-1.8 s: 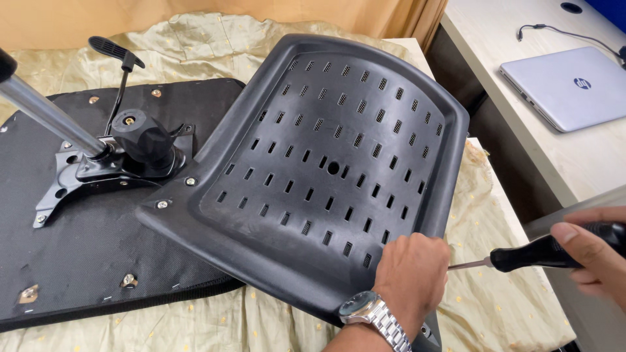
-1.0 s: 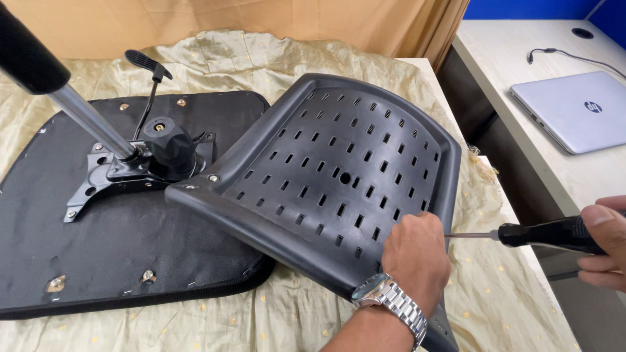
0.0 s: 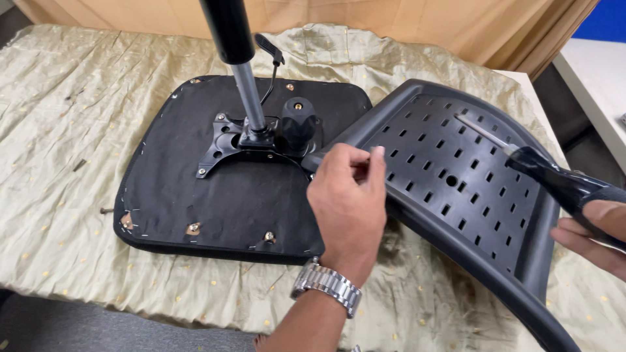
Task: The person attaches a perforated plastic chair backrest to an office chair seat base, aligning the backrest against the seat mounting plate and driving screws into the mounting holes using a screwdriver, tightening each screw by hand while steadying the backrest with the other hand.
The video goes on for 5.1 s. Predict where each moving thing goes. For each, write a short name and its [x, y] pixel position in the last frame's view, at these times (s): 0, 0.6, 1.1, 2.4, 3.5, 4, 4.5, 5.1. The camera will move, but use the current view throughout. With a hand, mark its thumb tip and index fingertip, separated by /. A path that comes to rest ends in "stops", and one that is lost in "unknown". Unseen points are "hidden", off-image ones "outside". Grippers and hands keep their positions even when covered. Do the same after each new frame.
black-handled screwdriver: [538, 208] [380, 187] [313, 209] [177, 213] [441, 213] [575, 239] outside outside
perforated black chair backrest: [451, 181] [451, 181] [451, 181] [451, 181] [451, 181] [451, 181] [446, 182] [436, 185]
silver screw: [372, 152] [257, 200] [242, 200] hidden [223, 198] stops
silver screw: [106, 210] [106, 210] [106, 210] [125, 215] hidden hidden hidden [531, 294]
left hand: [382, 147]/[366, 161] [256, 201]/[252, 202] [241, 203]/[231, 198] [126, 221]/[128, 209] [270, 170]/[276, 181] [461, 195]/[455, 197] [537, 257]/[523, 253] [506, 298]/[499, 296]

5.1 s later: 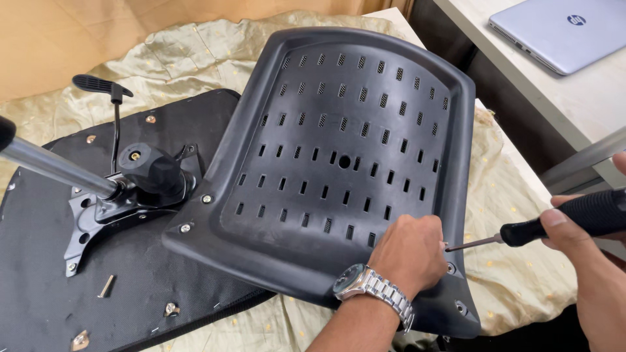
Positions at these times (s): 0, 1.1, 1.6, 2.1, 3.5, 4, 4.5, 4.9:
black-handled screwdriver: [543, 227] [550, 250] [535, 261] [522, 259] [524, 272] [522, 274] [524, 273] [513, 272]
silver screw: [445, 247] [452, 271] [451, 272] hidden hidden hidden hidden hidden
left hand: [438, 247]/[433, 246] [453, 279]/[441, 274] [455, 282]/[444, 276] [455, 281]/[448, 277] [455, 281]/[451, 277] [446, 278]/[451, 279] [450, 277]/[453, 278] [450, 274]/[453, 276]
right hand: [552, 214]/[615, 168] [557, 243]/[606, 208] [539, 255]/[580, 225] [524, 263]/[537, 224] [557, 259]/[539, 228] [557, 264]/[550, 246] [560, 263]/[559, 252] [549, 266]/[528, 239]

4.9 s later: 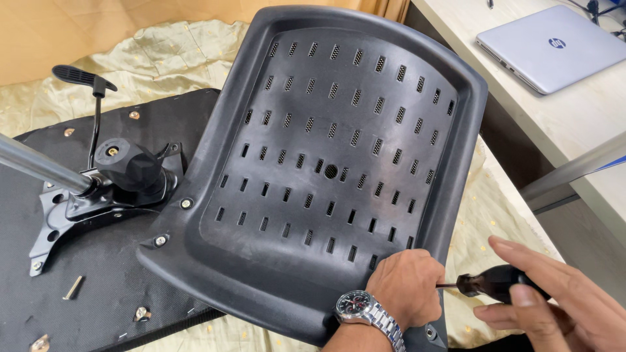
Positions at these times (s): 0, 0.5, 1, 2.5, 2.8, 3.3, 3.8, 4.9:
black-handled screwdriver: [492, 284] [488, 283] [486, 290] [480, 290] [478, 296] [478, 293] [473, 291] [472, 298]
right hand: [526, 279]/[507, 251] [527, 281]/[492, 251] [511, 290]/[494, 270] [496, 293]/[482, 271] [488, 298]/[478, 279] [500, 292]/[483, 276] [489, 293]/[478, 277] [486, 298]/[480, 282]

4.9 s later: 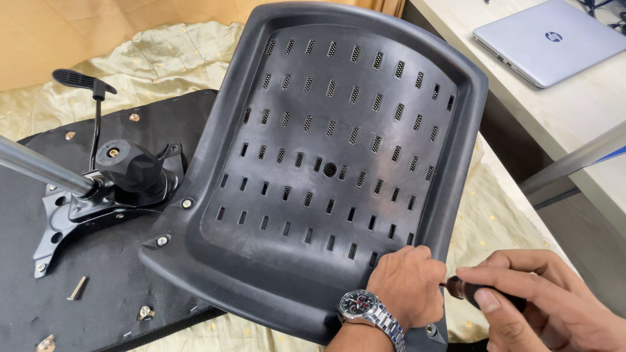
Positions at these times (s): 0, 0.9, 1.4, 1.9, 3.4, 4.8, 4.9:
black-handled screwdriver: [472, 291] [477, 281] [478, 286] [480, 292] [474, 296] [463, 298] [462, 298]
right hand: [487, 292]/[480, 276] [509, 285]/[487, 269] [516, 287]/[488, 268] [519, 294]/[491, 276] [495, 299]/[483, 283] [483, 302]/[465, 290] [480, 307]/[468, 291]

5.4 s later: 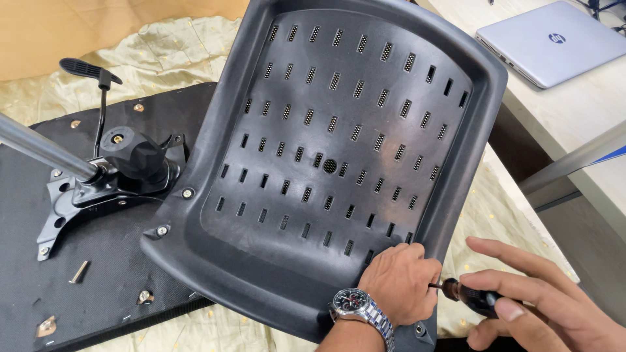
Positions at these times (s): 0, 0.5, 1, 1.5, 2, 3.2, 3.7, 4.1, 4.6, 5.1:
right hand: [497, 295]/[476, 281] [475, 289]/[475, 278] [478, 292]/[471, 278] [498, 292]/[478, 280] [486, 299]/[473, 282] [522, 285]/[500, 270] [490, 285]/[492, 269] [516, 286]/[488, 272] [470, 292]/[471, 278] [494, 285]/[479, 271]

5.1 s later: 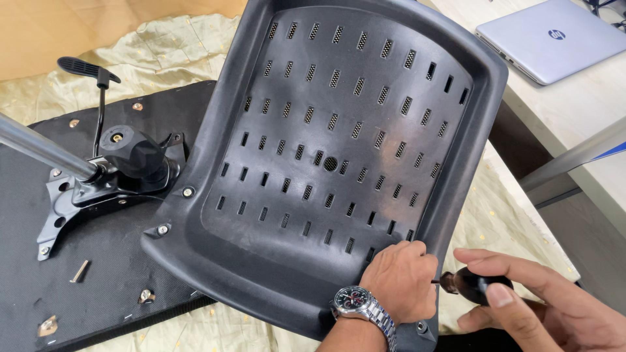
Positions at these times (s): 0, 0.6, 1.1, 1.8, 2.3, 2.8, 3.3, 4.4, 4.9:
right hand: [495, 282]/[479, 268] [499, 295]/[483, 282] [470, 297]/[474, 281] [486, 284]/[479, 271] [497, 284]/[483, 275] [485, 290]/[496, 280] [484, 297]/[484, 289] [480, 286]/[468, 272] [479, 290]/[463, 271]

